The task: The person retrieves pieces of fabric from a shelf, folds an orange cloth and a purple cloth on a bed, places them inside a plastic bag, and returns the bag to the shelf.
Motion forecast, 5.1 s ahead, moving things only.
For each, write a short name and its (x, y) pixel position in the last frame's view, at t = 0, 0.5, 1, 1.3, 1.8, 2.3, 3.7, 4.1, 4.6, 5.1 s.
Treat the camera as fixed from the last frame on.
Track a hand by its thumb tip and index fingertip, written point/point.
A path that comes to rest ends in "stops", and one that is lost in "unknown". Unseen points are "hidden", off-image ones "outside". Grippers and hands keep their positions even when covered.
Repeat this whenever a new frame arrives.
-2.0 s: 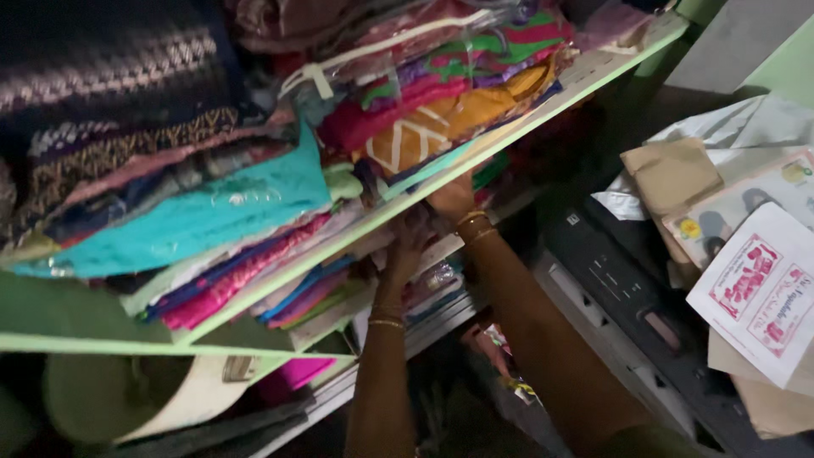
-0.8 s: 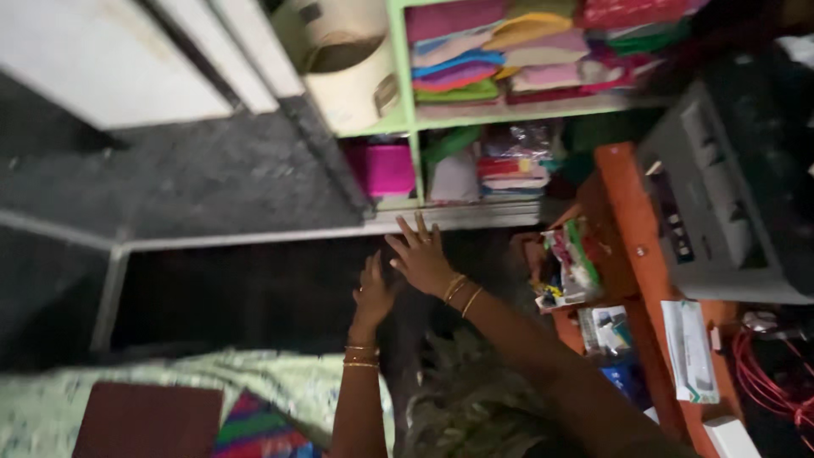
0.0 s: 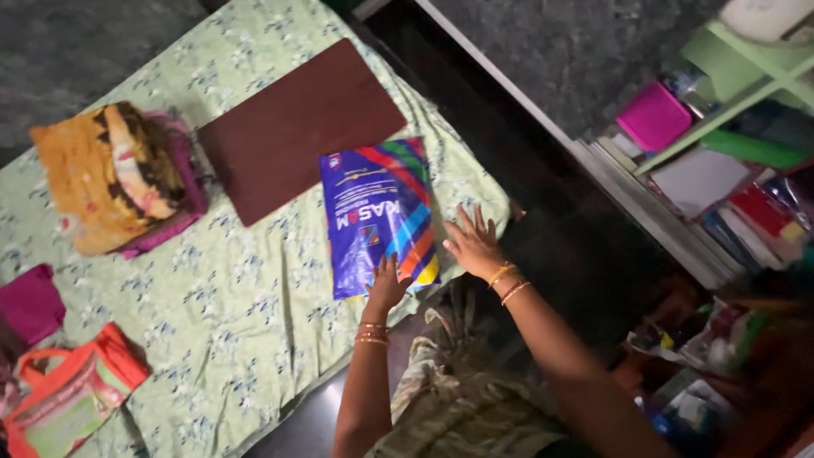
blue KASAM plastic bag: (378, 216) (389, 219) (397, 221) (393, 216) (378, 208) (351, 211) hidden (291, 272) stops
pink tote bag: hidden outside outside outside outside outside outside outside outside (27, 343)
left hand: (414, 279)/(393, 252) (377, 301)/(363, 279) (353, 313)/(345, 293) (345, 321)/(336, 302) (361, 325)/(351, 309) (316, 343)/(305, 330) (205, 413)/(178, 407) (206, 411)/(187, 405) (127, 394)/(152, 378) (97, 327)/(112, 326)
right hand: (446, 245)/(447, 223) (419, 262)/(423, 239) (394, 292)/(406, 250) (398, 294)/(411, 249) (388, 298)/(388, 261) (361, 269)/(367, 264) (133, 391)/(116, 394) (116, 378)/(114, 374) (40, 358)/(38, 356) (93, 381)/(93, 378)

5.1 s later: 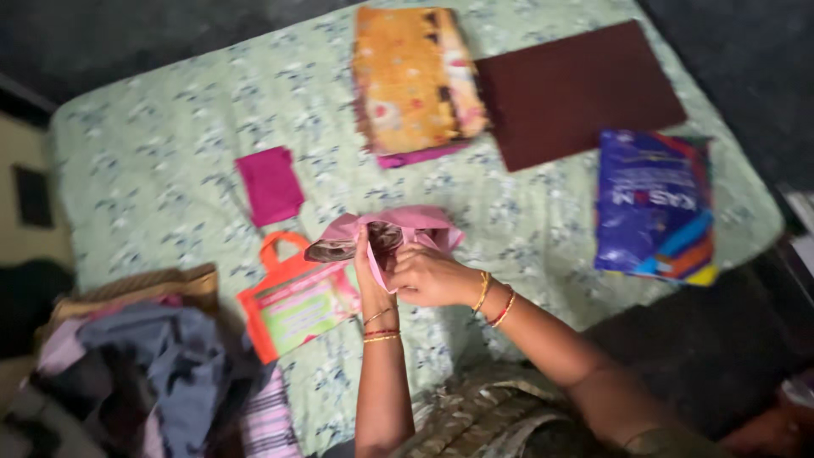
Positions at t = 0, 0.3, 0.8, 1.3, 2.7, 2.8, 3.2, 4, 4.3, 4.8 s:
pink tote bag: (388, 235) (535, 217) (690, 189) (644, 199) (629, 204) (625, 203) (610, 195) (700, 206) (813, 246) outside
left hand: (360, 226)/(373, 232) (494, 215)/(503, 207) (628, 233)/(627, 207) (563, 256)/(544, 233) (581, 231)/(541, 225) (584, 229)/(553, 234) (599, 235)/(594, 240) (791, 260)/(777, 267) outside outside
right hand: (400, 295)/(400, 290) (526, 277)/(525, 272) (651, 277)/(642, 266) (647, 278)/(644, 266) (656, 269)/(686, 262) (658, 268)/(685, 259) (670, 246)/(663, 237) (793, 232)/(764, 228) outside outside

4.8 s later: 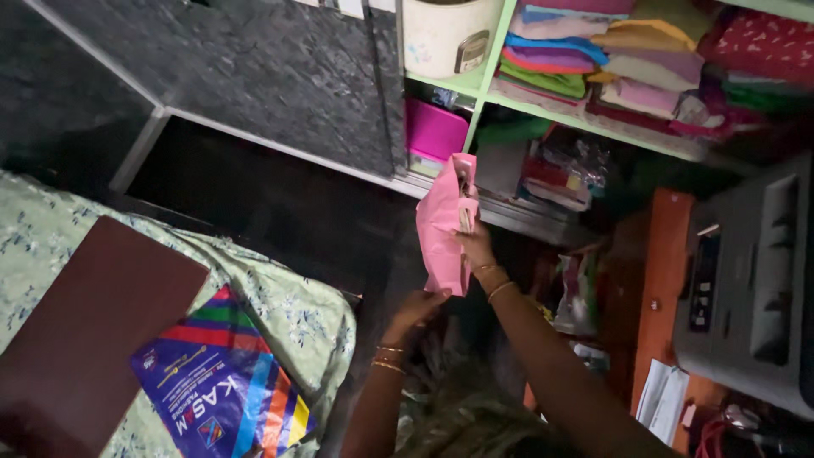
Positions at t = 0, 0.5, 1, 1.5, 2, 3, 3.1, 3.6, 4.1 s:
blue KASAM plastic bag: (223, 388) (223, 388) (223, 388) (223, 388) (223, 388) (218, 414) (216, 411) (213, 416) (249, 382)
pink tote bag: (448, 224) (446, 213) (456, 182) (455, 167) (460, 165) (476, 148) stops
left hand: (450, 292)/(437, 310) (442, 266)/(430, 249) (443, 215)/(422, 197) (445, 221)/(419, 197) (460, 235)/(447, 240) (281, 374)/(266, 380) (259, 405)/(241, 420) outside (272, 435)/outside
right hand: (450, 230)/(453, 218) (450, 210)/(454, 197) (454, 164)/(459, 163) (470, 128)/(479, 126) (471, 150)/(477, 137) (308, 362)/(303, 363) (292, 382)/(295, 376) (267, 429)/(271, 417) (300, 350)/(300, 343)

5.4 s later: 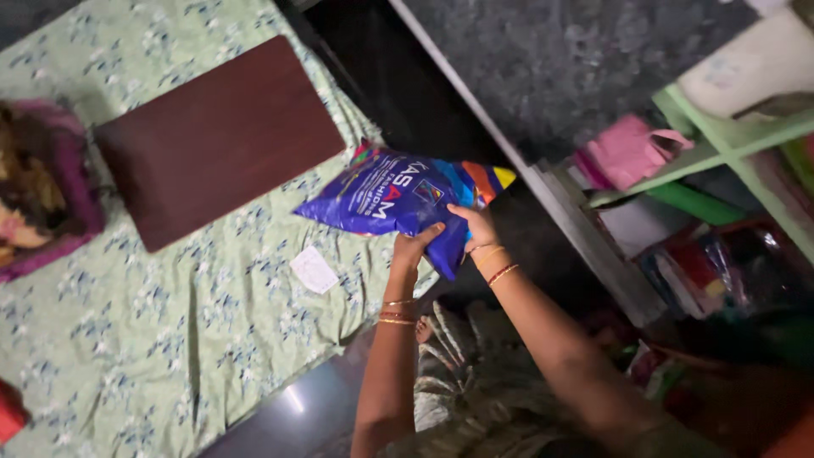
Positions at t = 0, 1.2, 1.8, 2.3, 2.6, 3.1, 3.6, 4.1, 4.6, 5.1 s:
blue KASAM plastic bag: (404, 201) (674, 142) (648, 134) (664, 136) stops
left hand: (440, 228)/(433, 216) (634, 181)/(621, 185) (637, 172)/(617, 162) (653, 157)/(635, 151) (639, 164)/(614, 164) (632, 157)/(619, 153) (633, 156)/(610, 144) (630, 147)/(606, 132) (541, 161)/(510, 152) (400, 249)/(380, 244)
right hand: (449, 206)/(454, 184) (671, 154)/(689, 141) (672, 122)/(691, 108) (709, 113)/(733, 109) (708, 116)/(732, 107) (631, 137)/(635, 115) (664, 58)/(665, 49) (728, 5)/outside (556, 98)/(565, 54) (392, 239)/(374, 216)

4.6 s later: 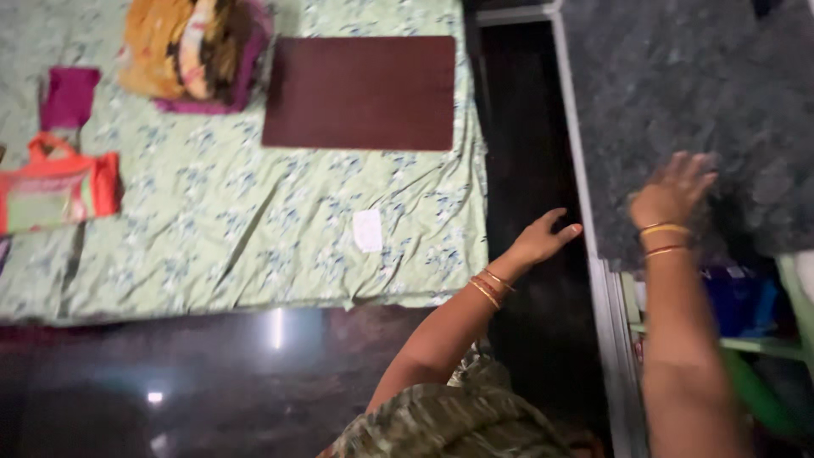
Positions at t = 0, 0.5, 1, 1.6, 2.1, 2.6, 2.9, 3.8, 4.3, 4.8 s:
orange and green printed bag: (56, 191) (56, 191) (56, 191) (56, 191) (56, 191) (56, 191) (91, 168) (86, 157) (94, 147) (161, 199)
left hand: (579, 228)/(561, 209) (420, 227)/(408, 216) (315, 237)/(307, 225) (219, 239)/(206, 230) (146, 219)/(136, 207) (134, 202)/(137, 203) (113, 206)/(108, 217) (111, 203)/(113, 190) (133, 203)/(140, 177) (195, 203)/(205, 194)
right hand: (634, 191)/(665, 158) (420, 219)/(418, 192) (313, 228)/(308, 202) (217, 218)/(208, 187) (170, 189)/(177, 166) (165, 188)/(173, 170) (178, 186)/(201, 185) (153, 180)/(158, 174) (157, 172)/(167, 164) (220, 221)/(239, 208)

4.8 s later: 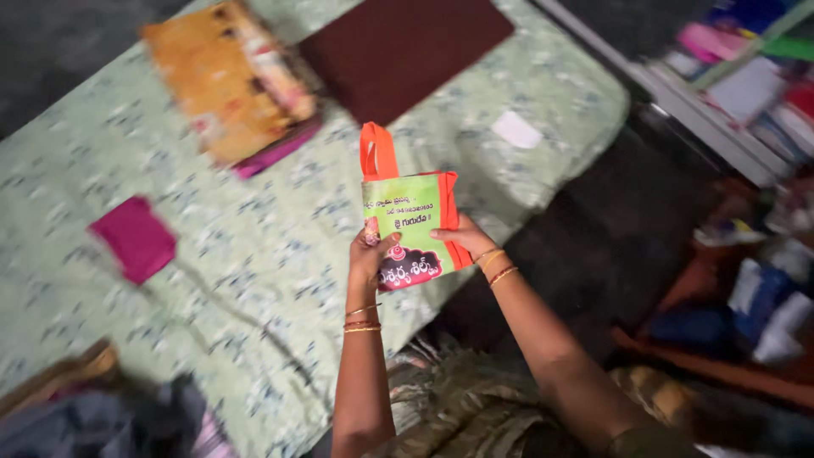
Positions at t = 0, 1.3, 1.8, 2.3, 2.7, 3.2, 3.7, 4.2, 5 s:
orange and green printed bag: (413, 229) (797, 79) outside outside outside outside outside outside outside
left hand: (398, 235)/(391, 224) (754, 68)/(750, 31) (813, 5)/outside outside outside outside outside outside outside
right hand: (433, 233)/(430, 213) (786, 124)/(799, 107) outside outside outside outside outside outside outside

